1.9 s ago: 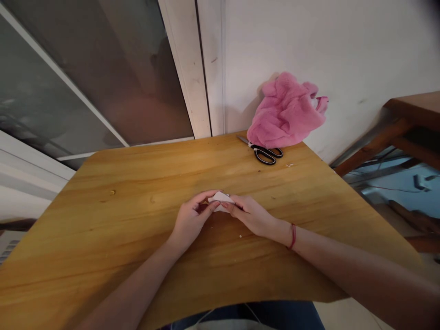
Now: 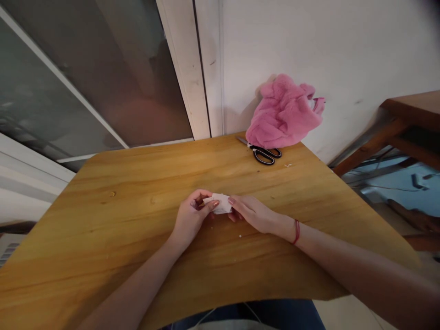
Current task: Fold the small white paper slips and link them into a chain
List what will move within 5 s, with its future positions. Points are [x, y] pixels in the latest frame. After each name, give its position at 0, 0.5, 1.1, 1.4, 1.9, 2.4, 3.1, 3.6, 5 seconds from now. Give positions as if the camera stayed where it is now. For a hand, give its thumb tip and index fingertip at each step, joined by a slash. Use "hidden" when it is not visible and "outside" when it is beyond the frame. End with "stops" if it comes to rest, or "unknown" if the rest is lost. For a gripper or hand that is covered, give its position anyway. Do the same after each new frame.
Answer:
bunch of white paper slips: [221, 204] [223, 202] [222, 206] [224, 201] [219, 203] [219, 205] [222, 206] [224, 203] [221, 213]
left hand: [218, 201]/[212, 199] [220, 202]/[220, 198] [221, 202]/[219, 206] [225, 206]/[220, 204] [211, 197]/[206, 196] [216, 199]/[215, 191] [222, 205]/[217, 198] [214, 199]/[216, 195] [216, 207]/[215, 205]
right hand: [228, 201]/[233, 218] [224, 201]/[228, 206] [224, 199]/[224, 198] [227, 193]/[226, 200] [224, 199]/[221, 206] [225, 204]/[222, 214] [225, 195]/[230, 203] [227, 190]/[234, 204] [237, 191]/[233, 188]

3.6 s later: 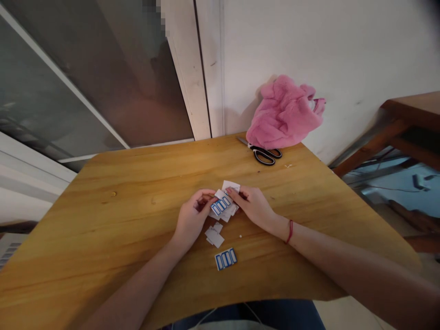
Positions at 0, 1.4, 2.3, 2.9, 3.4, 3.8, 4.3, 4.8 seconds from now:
bunch of white paper slips: [224, 204] [221, 213] [219, 209] [216, 211] [216, 211] [216, 211] [216, 211] [224, 212]
slip with four blue-bordered labels: [225, 259] [225, 259] [226, 264] [230, 264] [229, 260] [230, 257] [219, 213] [213, 219]
left hand: [215, 199]/[217, 195] [216, 208]/[215, 205] [239, 272]/[234, 241] [239, 276]/[236, 261] [237, 271]/[237, 254] [236, 267]/[236, 251] [217, 213]/[222, 217] [226, 221]/[227, 199]
right hand: [228, 190]/[234, 205] [238, 191]/[233, 188] [224, 200]/[225, 191] [224, 202]/[228, 198] [224, 202]/[228, 196] [227, 198]/[230, 196] [232, 191]/[232, 193] [236, 185]/[230, 180]

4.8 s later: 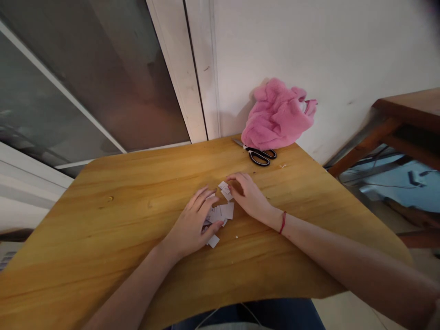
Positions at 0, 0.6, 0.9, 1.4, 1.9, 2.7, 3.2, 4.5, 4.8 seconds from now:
bunch of white paper slips: [220, 214] [221, 212] [223, 212] [226, 215] [221, 180] [210, 185] [202, 193] [206, 223] [213, 237]
left hand: [221, 222]/[222, 200] [226, 225]/[220, 190] [231, 228]/[234, 200] [240, 226]/[247, 200] [235, 180]/[232, 160] [252, 228]/[252, 198] [213, 206]/[213, 184] [208, 208]/[206, 185] [227, 250]/[227, 214]
right hand: [231, 187]/[225, 181] [231, 187]/[226, 181] [249, 169]/[248, 166] [249, 174]/[247, 169] [255, 172]/[254, 164] [256, 173]/[255, 166] [255, 176]/[251, 169] [253, 179]/[247, 176] [253, 178]/[247, 175]

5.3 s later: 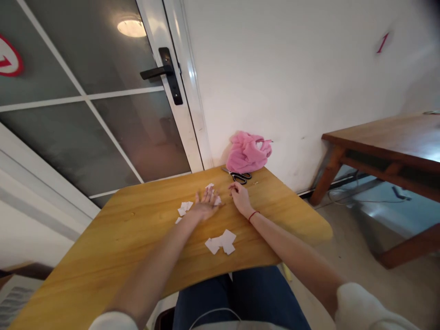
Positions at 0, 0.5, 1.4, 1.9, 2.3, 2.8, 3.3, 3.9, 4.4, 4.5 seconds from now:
bunch of white paper slips: [210, 225] [205, 224] [219, 222] [217, 225] [219, 224] [221, 227] [220, 221] stops
left hand: [223, 203]/[218, 190] [178, 205]/[175, 192] [222, 208]/[221, 193] [215, 216]/[211, 199] [220, 243]/[216, 208] [229, 239]/[226, 208] [218, 247]/[218, 244] [215, 239]/[213, 243] [212, 248]/[214, 243] [214, 245]/[215, 243]
right hand: [233, 189]/[229, 189] [232, 190]/[228, 188] [233, 189]/[229, 188] [219, 193]/[217, 191] [219, 191]/[213, 189] [223, 189]/[219, 190] [222, 190]/[219, 192] [219, 195]/[218, 194] stops

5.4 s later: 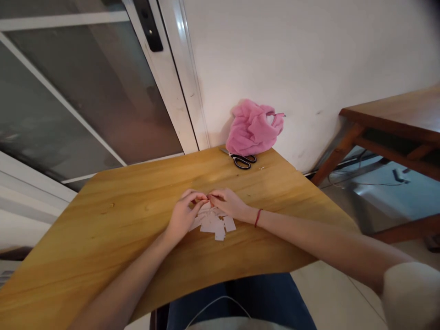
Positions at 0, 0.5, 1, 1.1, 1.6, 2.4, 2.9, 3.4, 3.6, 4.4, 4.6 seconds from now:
tiny folded white paper slip: [208, 198] [207, 204] [208, 206] stops
left hand: [205, 199]/[207, 201] [204, 205]/[206, 206] [204, 207]/[205, 210] [204, 207]/[204, 210] [203, 207]/[203, 208] [206, 208]/[205, 205] [208, 210]/[208, 208] [207, 210]/[208, 207] [206, 209]/[208, 204] [204, 214]/[208, 211] [204, 214]/[207, 214]
right hand: [210, 198]/[212, 208] [210, 205]/[210, 212] [211, 206]/[210, 215] [211, 207]/[211, 215] [211, 207]/[205, 212] [212, 209]/[209, 212] [216, 211]/[214, 211] [214, 210]/[214, 211] [213, 208]/[213, 211] [212, 211]/[215, 215] [212, 213]/[214, 216]

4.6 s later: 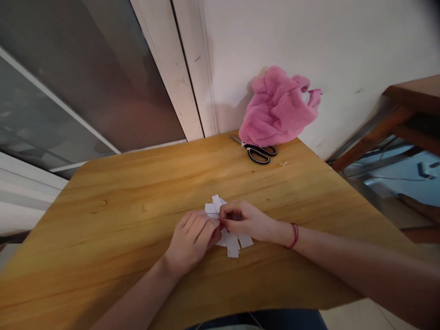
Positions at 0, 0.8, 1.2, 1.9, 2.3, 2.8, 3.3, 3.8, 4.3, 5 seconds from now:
left hand: [214, 225]/[218, 226] [212, 217]/[215, 221] [213, 215]/[214, 213] [213, 219]/[218, 216] [213, 217]/[217, 216] [212, 217]/[215, 212] [216, 218]/[219, 218] [213, 219]/[216, 227] [212, 221]/[217, 230] [213, 224]/[215, 235]

